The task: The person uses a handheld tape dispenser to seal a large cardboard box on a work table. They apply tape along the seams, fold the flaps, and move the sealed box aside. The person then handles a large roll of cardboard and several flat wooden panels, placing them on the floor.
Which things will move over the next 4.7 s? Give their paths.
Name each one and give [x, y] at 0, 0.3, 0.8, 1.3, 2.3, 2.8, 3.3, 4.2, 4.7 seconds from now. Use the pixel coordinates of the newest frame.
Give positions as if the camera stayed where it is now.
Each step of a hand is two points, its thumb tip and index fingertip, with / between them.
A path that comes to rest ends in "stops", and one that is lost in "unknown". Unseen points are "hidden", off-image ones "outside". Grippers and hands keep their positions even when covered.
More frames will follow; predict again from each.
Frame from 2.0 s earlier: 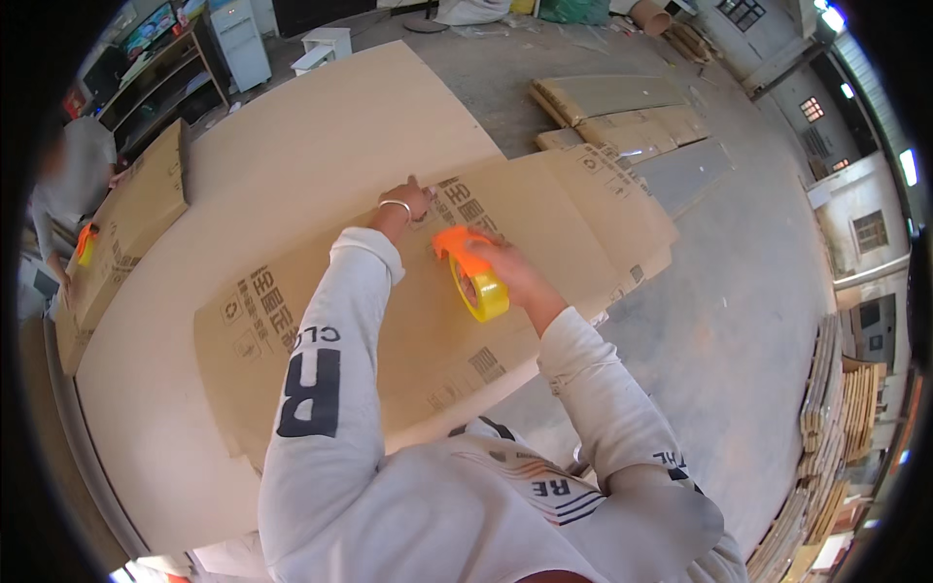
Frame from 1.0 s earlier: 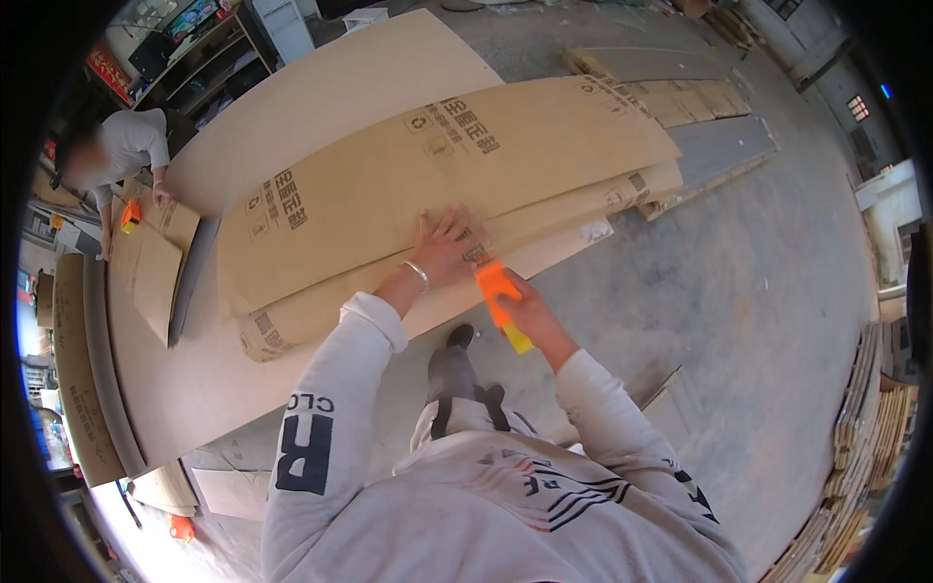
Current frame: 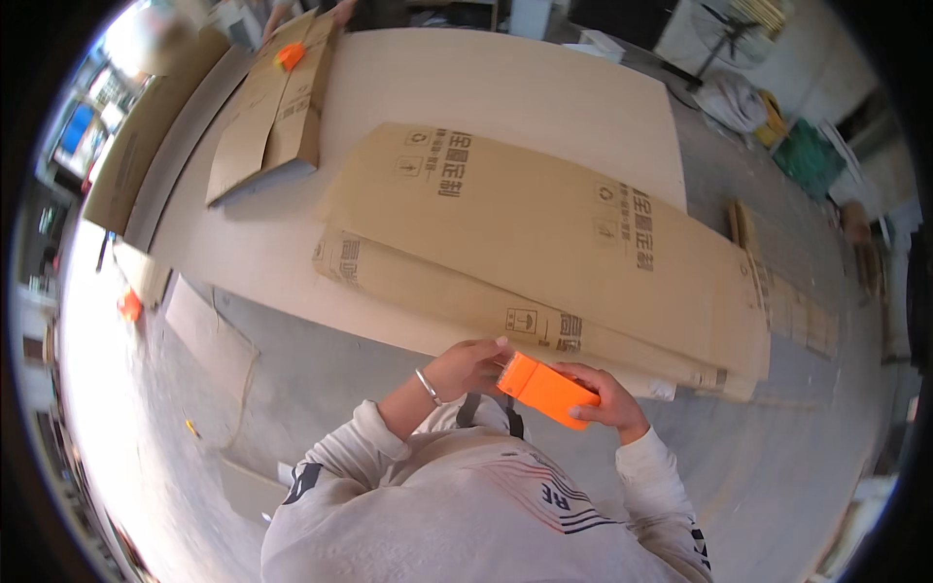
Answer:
orange tape dispenser with yellow tape roll: [548, 391] [554, 351] [535, 294] [523, 294] [690, 356] [698, 367] [744, 379] [716, 377] [761, 359]
left hand: [503, 339]/[518, 354] [507, 331]/[521, 338] [397, 251]/[383, 251] [405, 233]/[377, 221] [425, 230]/[386, 218] [632, 308]/[617, 277] [624, 305]/[613, 275] [690, 380]/[704, 357] [699, 376]/[714, 353]
right hand: [569, 414]/[554, 365] [585, 367]/[556, 326] [547, 297]/[532, 272] [501, 287]/[497, 281] [694, 357]/[678, 333] [701, 366]/[686, 344] [748, 382]/[735, 360] [710, 364]/[701, 362] [713, 370]/[714, 362]

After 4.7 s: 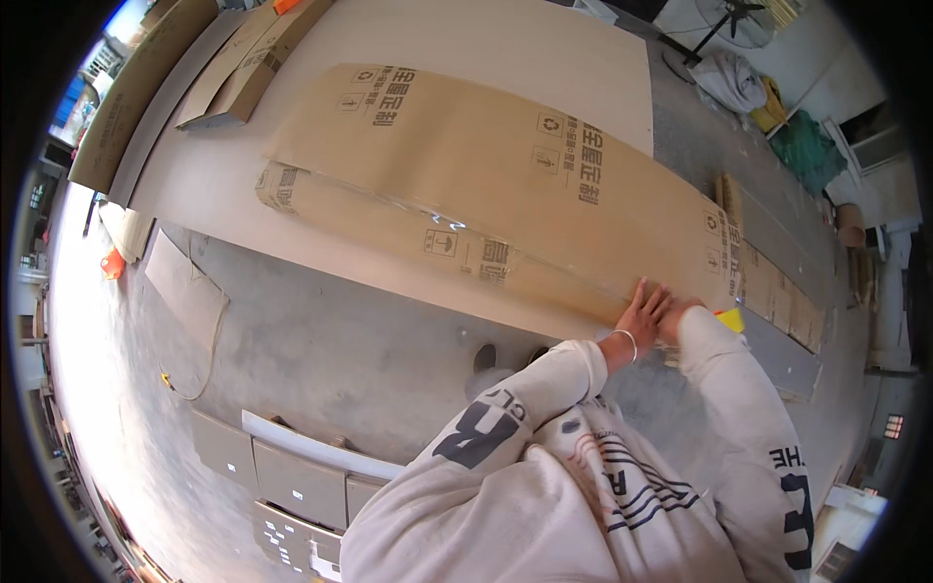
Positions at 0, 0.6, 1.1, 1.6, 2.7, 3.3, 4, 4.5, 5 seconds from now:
orange tape dispenser with yellow tape roll: [726, 321] [687, 393] [680, 364] [708, 330] [620, 235] [647, 229] stops
large printed cardboard box: [503, 197] [503, 197] [503, 197] [503, 197] [503, 197] [477, 206] [510, 230] [505, 219] [509, 201]
left hand: [653, 332]/[671, 309] [417, 206]/[381, 179] [350, 170]/[305, 170] [432, 215]/[407, 188] [659, 363]/[668, 331] [638, 320]/[611, 338] [670, 324]/[651, 326] [683, 319]/[667, 331] [693, 312]/[675, 321]
right hand: [669, 327]/[672, 319] [717, 386]/[700, 361] [715, 358]/[694, 342] [739, 339]/[726, 326] [617, 199]/[607, 204] [660, 186]/[640, 182] [680, 191]/[654, 182] [689, 197]/[675, 193] [694, 190]/[681, 194]

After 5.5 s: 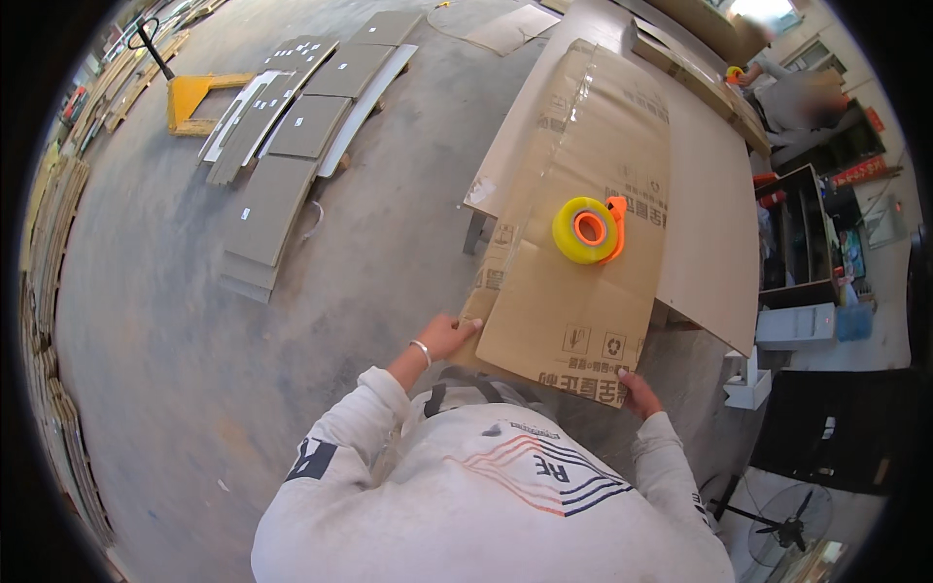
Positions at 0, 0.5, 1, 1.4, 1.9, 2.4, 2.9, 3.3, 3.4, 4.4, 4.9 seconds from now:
orange tape dispenser with yellow tape roll: [590, 229] [590, 229] [590, 229] [590, 229] [590, 229] [590, 229] [595, 233] [579, 257] [582, 261] [528, 338] [529, 334]
left hand: [477, 325]/[463, 336] [481, 323]/[465, 339] [488, 304]/[481, 302] [470, 308]/[469, 309] [427, 306]/[444, 300] [439, 274]/[458, 285] [434, 294]/[438, 292] [546, 295]/[530, 302] [545, 293]/[528, 298] [494, 349]/[513, 344] [459, 358]/[468, 360]
right hand: [620, 371]/[608, 368] [615, 369]/[607, 366] [608, 361]/[604, 356] [602, 363]/[598, 357] [603, 382]/[595, 370] [639, 275]/[637, 260] [601, 229]/[613, 203] [597, 263]/[594, 231] [600, 258]/[589, 230] [562, 339]/[526, 307] [560, 337]/[531, 306]

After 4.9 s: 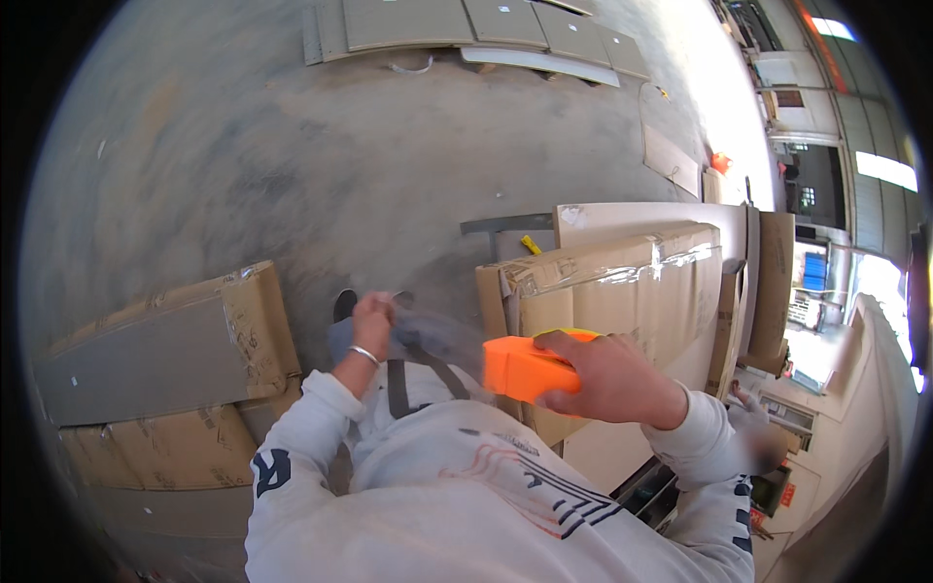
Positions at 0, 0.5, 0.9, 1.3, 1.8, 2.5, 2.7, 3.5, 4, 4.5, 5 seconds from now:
orange tape dispenser with yellow tape roll: [536, 367] [626, 313] [621, 302] [647, 300] [649, 301] [603, 420] [582, 450] [579, 427] [628, 390] [654, 379] [607, 423]
left hand: [390, 294]/[395, 305] [455, 316]/[462, 320] [456, 288]/[481, 292] [542, 335]/[551, 299] [568, 324]/[584, 295] [559, 395]/[562, 400] [489, 415]/[493, 418] [481, 370]/[483, 364] [543, 413]/[543, 383] [561, 409]/[571, 380] [581, 384]/[579, 390]
right hand: [550, 397]/[548, 344] [630, 344]/[617, 309] [621, 327]/[607, 298] [650, 315]/[644, 293] [601, 307]/[602, 303] [615, 432]/[598, 390] [597, 456]/[576, 420] [585, 427]/[573, 398] [630, 389]/[626, 369] [601, 388]/[606, 374] [616, 428]/[616, 395]

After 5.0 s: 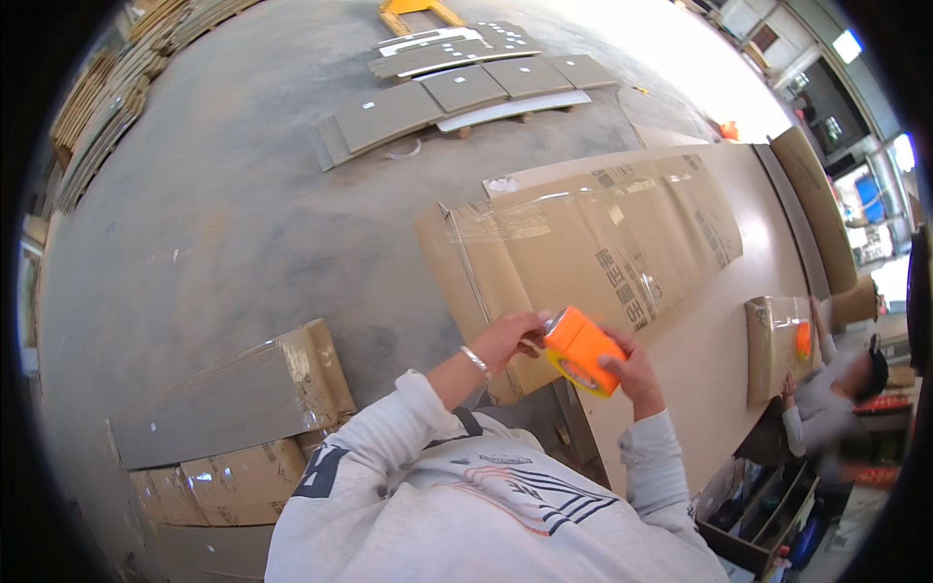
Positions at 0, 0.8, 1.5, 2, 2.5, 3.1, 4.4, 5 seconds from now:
orange tape dispenser with yellow tape roll: [583, 351] [456, 194] [440, 193] [474, 251] [509, 326] [536, 456] [467, 271] [463, 235]
left hand: [540, 315]/[549, 328] [432, 210]/[430, 218] [443, 230]/[450, 229] [444, 226]/[449, 224] [410, 220]/[420, 209] [467, 245]/[450, 216] [461, 293]/[460, 294] [472, 241]/[463, 218]
right hand: [601, 358]/[598, 327] [469, 169]/[475, 169] [444, 157]/[441, 164] [486, 225]/[482, 222] [514, 334]/[517, 311] [537, 480]/[550, 442] [557, 428]/[556, 413] [487, 220]/[478, 228]

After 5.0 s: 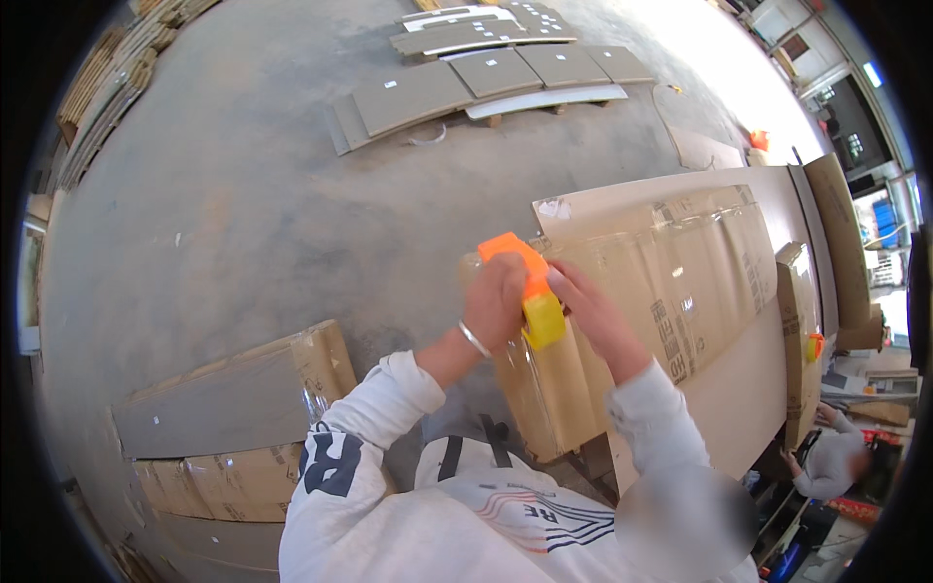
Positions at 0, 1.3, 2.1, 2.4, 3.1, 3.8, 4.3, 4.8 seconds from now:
orange tape dispenser with yellow tape roll: [525, 287] hidden [474, 202] [539, 274] [586, 469] [513, 288] [473, 199] [580, 353]
left hand: [532, 291]/[529, 268] [513, 418]/[521, 421] [465, 199]/[460, 197] [528, 253]/[525, 222] [519, 272]/[514, 239] [532, 422]/[548, 435] [464, 185]/[462, 185] [586, 371]/[611, 358]
right hand: [558, 277]/[542, 278] [543, 437]/[547, 410] [608, 461]/[607, 451] [640, 334]/[626, 322] [596, 473]/[597, 442] [543, 439]/[548, 411] [586, 464]/[588, 451] [599, 341]/[583, 340]

